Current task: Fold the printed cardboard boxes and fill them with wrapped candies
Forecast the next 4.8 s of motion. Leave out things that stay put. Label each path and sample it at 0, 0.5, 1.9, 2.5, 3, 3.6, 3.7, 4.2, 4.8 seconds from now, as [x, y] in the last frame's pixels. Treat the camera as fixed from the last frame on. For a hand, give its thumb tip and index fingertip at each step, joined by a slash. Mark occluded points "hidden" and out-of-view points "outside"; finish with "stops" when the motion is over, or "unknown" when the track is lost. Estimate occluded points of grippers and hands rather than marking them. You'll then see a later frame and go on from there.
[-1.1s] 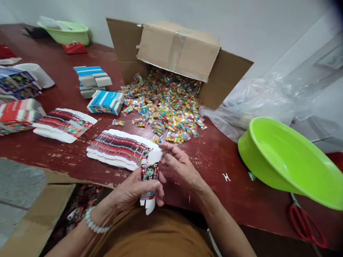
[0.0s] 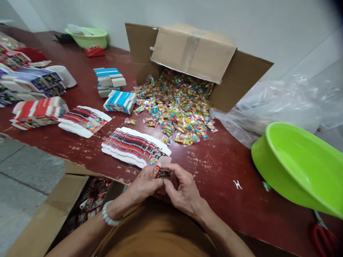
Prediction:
red printed candy box: [162, 172] [163, 171] [156, 180] [156, 193] [121, 224] [145, 182] [146, 181] [145, 185] [149, 187]
wrapped candy packet: hidden hidden hidden hidden [170, 140] [153, 170] [155, 170] [151, 173] hidden
left hand: [166, 183]/[164, 183] [167, 171]/[164, 161] [158, 159]/[165, 173] [158, 173]/[165, 171] [116, 233]/[120, 220] [156, 189]/[156, 176] [158, 190]/[157, 176] [144, 164]/[157, 176] [154, 170]/[161, 171]
right hand: [170, 180]/[163, 170] [166, 165]/[165, 166] [162, 166]/[161, 165] [160, 164]/[160, 171] [170, 142]/[170, 141] [156, 167]/[151, 166] [159, 168]/[153, 168] [158, 165]/[161, 156] [152, 175]/[156, 167]

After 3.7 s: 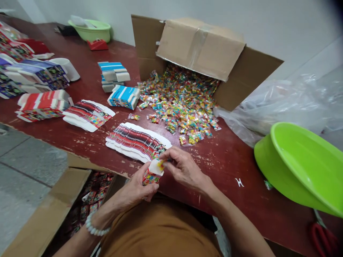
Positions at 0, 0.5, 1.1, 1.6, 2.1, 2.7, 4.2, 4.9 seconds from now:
red printed candy box: [152, 176] [151, 179] [155, 182] [156, 180] [155, 183] [156, 183] hidden hidden
red printed candy box: [160, 151] [160, 151] [160, 151] [160, 151] [160, 151] [160, 151] [163, 160] [164, 183]
left hand: [163, 184]/[161, 171] [150, 159]/[162, 171] [159, 165]/[166, 166] [160, 164]/[161, 162] [159, 163]/[164, 165] [159, 160]/[168, 156] unknown
right hand: [164, 163]/[159, 163] [164, 160]/[166, 152] [158, 170]/[160, 162] [159, 168]/[157, 161] [160, 169]/[156, 166] [162, 169]/[159, 172] [171, 150]/[175, 150] [171, 159]/[169, 154]

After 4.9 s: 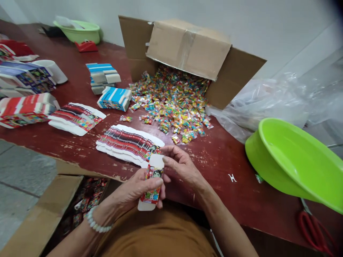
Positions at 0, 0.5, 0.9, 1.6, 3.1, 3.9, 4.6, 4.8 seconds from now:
red printed candy box: [152, 183] [155, 170] [158, 168] [156, 179] [157, 177] [143, 201] [146, 179] [150, 181]
wrapped candy packet: hidden hidden hidden [177, 138] [177, 138] [176, 139] [157, 170] hidden
left hand: [164, 180]/[167, 181] [167, 177]/[164, 177] [163, 169]/[152, 157] [159, 165]/[155, 160] [156, 161]/[165, 159] [143, 193]/[139, 193] [150, 186]/[155, 177] [154, 189]/[158, 179]
right hand: [162, 160]/[161, 154] [159, 161]/[160, 167] [163, 161]/[165, 150] [161, 163]/[161, 159] [157, 160]/[158, 162] [176, 140]/[179, 140] [160, 167]/[156, 171] [156, 173]/[153, 166]

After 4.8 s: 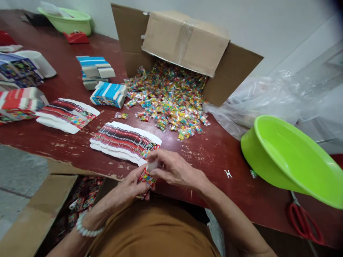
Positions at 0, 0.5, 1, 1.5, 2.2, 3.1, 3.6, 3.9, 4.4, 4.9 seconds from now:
red printed candy box: [147, 179] [147, 181] [145, 181] [146, 181] [146, 180] [148, 183] [149, 183] [147, 185] [147, 186] [142, 194]
left hand: [151, 187]/[156, 176] [152, 165]/[158, 168] [145, 156]/[158, 165] [147, 157]/[161, 160] [149, 159]/[159, 164] [151, 166]/[157, 161] [149, 165]/[158, 163] [151, 164]/[157, 169] [149, 165]/[156, 171] [148, 170]/[157, 172]
right hand: [153, 171]/[150, 164] [153, 168]/[152, 159] [151, 167]/[149, 168] [148, 167]/[152, 170] [151, 166]/[150, 166] [151, 169]/[155, 170] [150, 169]/[152, 169] [151, 173]/[148, 173] [150, 171]/[146, 168] [144, 180]/[146, 177]

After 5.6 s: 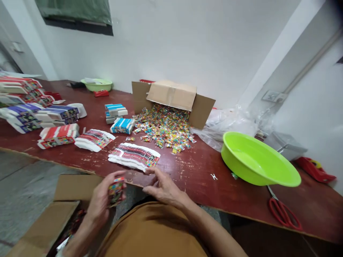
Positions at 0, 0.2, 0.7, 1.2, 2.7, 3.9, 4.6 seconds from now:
red printed candy box: [152, 162] [152, 162] [152, 162] [152, 165] [163, 155] [166, 163] [162, 165]
right hand: [147, 190]/[145, 172] [158, 163]/[159, 156] [155, 161]/[161, 157] [156, 159]/[160, 158] [172, 147]/[168, 143] [169, 151]/[168, 153] [166, 153]/[165, 155]

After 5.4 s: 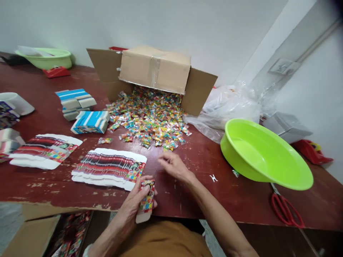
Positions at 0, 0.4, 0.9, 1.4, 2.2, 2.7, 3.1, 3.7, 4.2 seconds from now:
red printed candy box: [146, 200] [121, 232] [144, 192] [144, 192] [136, 194] [137, 200] [139, 196] hidden hidden
wrapped candy packet: hidden [173, 148] [154, 164] [150, 175] hidden hidden hidden hidden hidden
left hand: [152, 184]/[152, 179] [121, 234]/[119, 228] [151, 190]/[150, 180] [152, 193]/[152, 177] [140, 178]/[143, 177] [135, 169]/[149, 171] [132, 168]/[152, 168] [63, 225]/[67, 218] [99, 200]/[95, 188]
right hand: [159, 161]/[157, 162] [173, 143]/[174, 146] [156, 158]/[159, 160] [151, 170]/[152, 173] [148, 175]/[149, 166] [143, 186]/[141, 190] [142, 180]/[144, 183] [144, 167]/[145, 159] [140, 166]/[147, 160]

